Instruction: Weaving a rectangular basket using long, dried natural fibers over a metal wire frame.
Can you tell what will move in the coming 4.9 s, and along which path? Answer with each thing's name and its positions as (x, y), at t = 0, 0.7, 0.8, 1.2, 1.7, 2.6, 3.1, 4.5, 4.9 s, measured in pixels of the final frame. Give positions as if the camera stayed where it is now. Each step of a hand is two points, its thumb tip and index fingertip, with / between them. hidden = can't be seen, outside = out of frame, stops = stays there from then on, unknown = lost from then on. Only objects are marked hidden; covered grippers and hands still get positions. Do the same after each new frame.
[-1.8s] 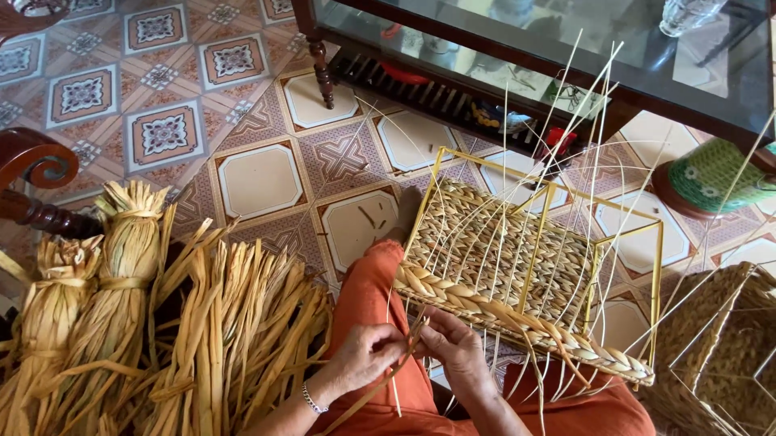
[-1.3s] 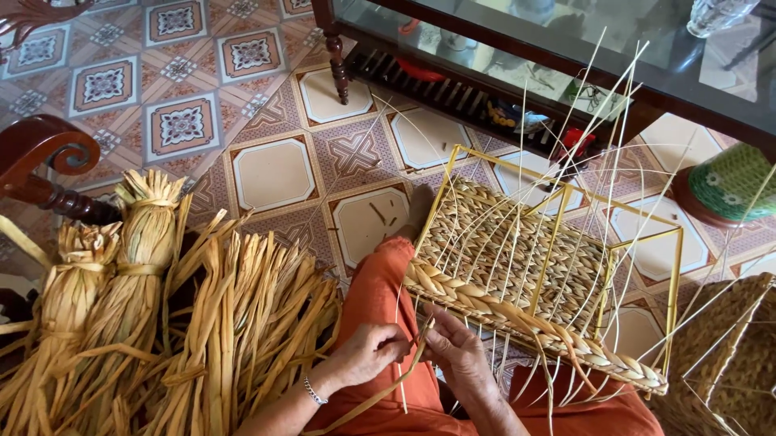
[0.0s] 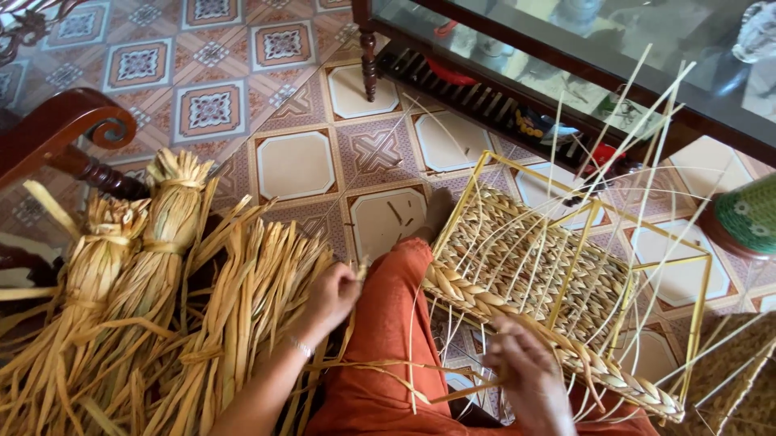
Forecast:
long dried fiber strand: (455, 394) (475, 359) (481, 364) (708, 417) (611, 366) (617, 378) (616, 369) (588, 364) (616, 362)
left hand: (356, 285)/(353, 284) (460, 366)/(455, 358) (464, 366)/(457, 358) (513, 300)/(507, 303) (512, 312)/(508, 313) (517, 300)/(529, 283) (520, 311)/(519, 318) (530, 307)/(536, 307) (535, 320)/(532, 318)
right hand: (510, 338)/(498, 324) (507, 324)/(498, 317) (515, 325)/(504, 317) (732, 429)/(722, 421) (564, 339)/(562, 327) (539, 331)/(541, 325) (585, 344)/(574, 341) (594, 373)/(603, 390) (684, 390)/(697, 416)

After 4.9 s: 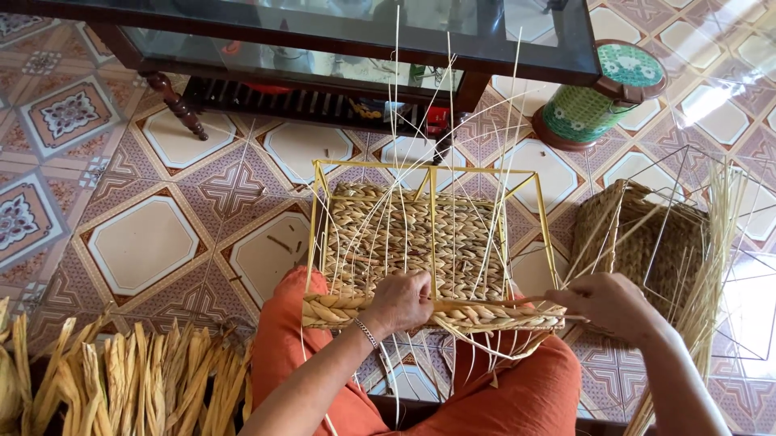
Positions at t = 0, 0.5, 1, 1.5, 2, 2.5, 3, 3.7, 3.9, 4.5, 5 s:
long dried fiber strand: hidden hidden hidden hidden hidden (249, 383) (233, 378) (508, 313) (512, 315) (491, 317) (498, 316)
left hand: (425, 297)/(422, 296) (422, 277)/(414, 288) (405, 252)/(410, 295) (420, 297)/(418, 299) (421, 284)/(418, 287) (244, 353)/(236, 354) (254, 364)/(256, 363) (406, 298)/(401, 288) (419, 293)/(414, 286) (409, 320)/(411, 306) (413, 304)/(412, 307)
right hand: (550, 301)/(568, 315) (559, 333)/(578, 298) (533, 315)/(575, 307) (467, 310)/(470, 302) (481, 337)/(483, 331) (550, 316)/(562, 305) (435, 329)/(434, 321) (642, 271)/(654, 254) (652, 273)/(649, 263) (421, 301)/(436, 307) (417, 300)/(430, 293)

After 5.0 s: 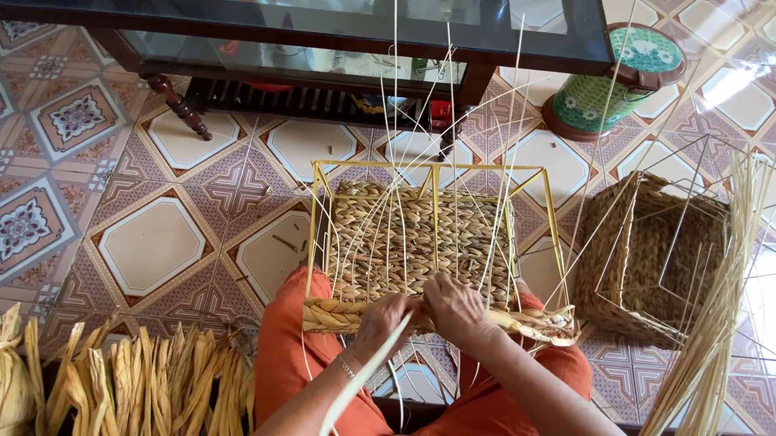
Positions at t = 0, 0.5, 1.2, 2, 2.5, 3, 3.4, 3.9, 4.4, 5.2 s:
long dried fiber strand: (503, 320) (492, 308) (485, 301) hidden hidden hidden hidden hidden hidden hidden
left hand: (415, 308)/(414, 311) (418, 290)/(424, 282) (438, 316)/(435, 307) (433, 293)/(434, 292) (449, 289)/(428, 304) (440, 288)/(434, 289) (440, 298)/(426, 268) (448, 291)/(425, 263) (441, 287)/(425, 270) (441, 283)/(447, 273)
right hand: (419, 302)/(432, 296) (452, 338)/(470, 313) (519, 295)/(499, 292) (442, 290)/(440, 294) (474, 290)/(460, 286) (509, 316)/(500, 341) (524, 327)/(507, 338) (615, 360)/(618, 357) (484, 325)/(489, 313) (505, 308)/(511, 308)

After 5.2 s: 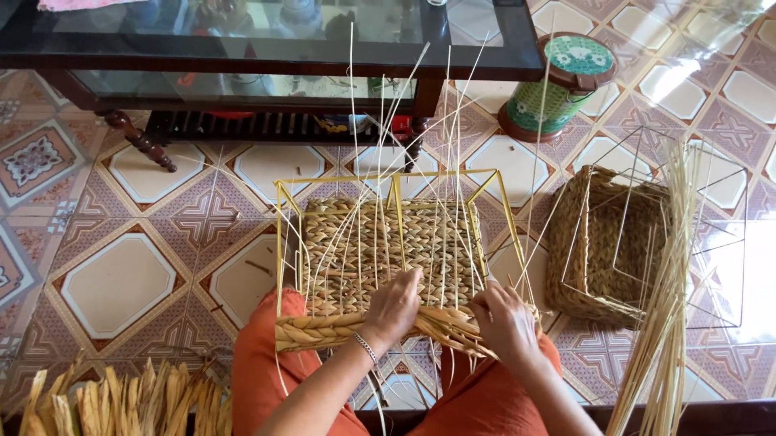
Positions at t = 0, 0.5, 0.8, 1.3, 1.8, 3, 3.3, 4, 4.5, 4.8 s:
left hand: (412, 288)/(416, 276) (433, 297)/(420, 297) (429, 291)/(422, 292) (408, 305)/(424, 299) (413, 321)/(428, 301) (427, 314)/(422, 310) (423, 305)/(420, 312) (412, 270)/(414, 280) (407, 268)/(406, 277) (412, 275)/(400, 257)
right hand: (472, 304)/(478, 302) (448, 353)/(444, 345) (450, 336)/(452, 327) (450, 339)/(459, 326) (463, 338)/(473, 331) (437, 312)/(452, 318) (433, 317)/(442, 311) (559, 327)/(568, 320) (617, 314)/(643, 309) (527, 326)/(570, 321)

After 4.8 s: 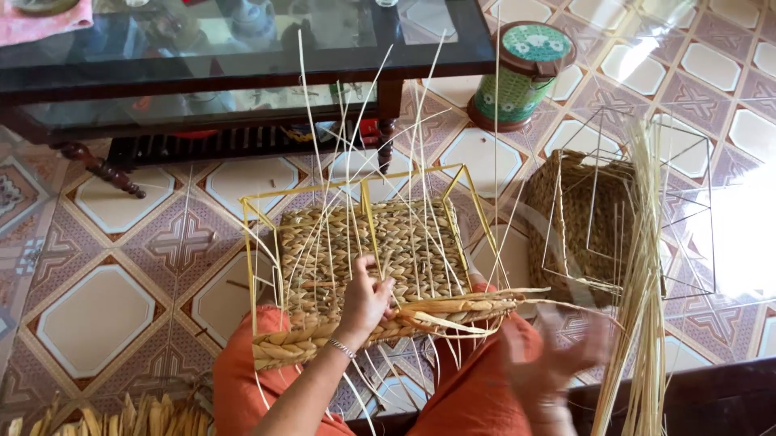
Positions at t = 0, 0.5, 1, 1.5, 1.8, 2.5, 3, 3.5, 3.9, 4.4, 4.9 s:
left hand: (391, 277)/(377, 260) (410, 283)/(410, 292) (413, 323)/(424, 295) (443, 329)/(425, 315) (420, 307)/(419, 296) (412, 295)/(411, 289) (402, 283)/(398, 282) (406, 291)/(402, 258) (415, 299)/(424, 299) (428, 330)/(431, 320) (433, 301)/(431, 298)
right hand: (505, 317)/(544, 308) (439, 338)/(443, 308) (431, 309)/(439, 312) (438, 300)/(446, 294) (434, 309)/(443, 296) (468, 316)/(470, 320) (580, 298)/(597, 287) (448, 330)/(445, 320) (467, 312)/(473, 315) (440, 283)/(439, 277) (465, 296)/(485, 298)

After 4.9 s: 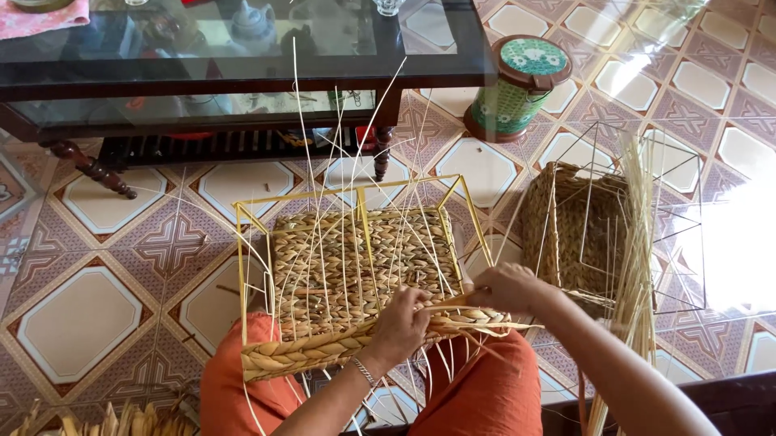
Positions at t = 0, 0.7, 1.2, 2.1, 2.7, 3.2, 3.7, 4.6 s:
left hand: (430, 308)/(428, 305) (420, 294)/(416, 287) (408, 278)/(404, 274) (429, 293)/(427, 300) (432, 325)/(436, 320) (445, 307)/(443, 300) (439, 304)/(434, 303) (437, 299)/(433, 297)
right hand: (462, 305)/(481, 307) (482, 330)/(486, 330) (565, 337)/(571, 291) (467, 326)/(474, 325) (455, 301)/(452, 291) (471, 301)/(481, 299) (450, 306)/(470, 278) (562, 299)/(551, 283)

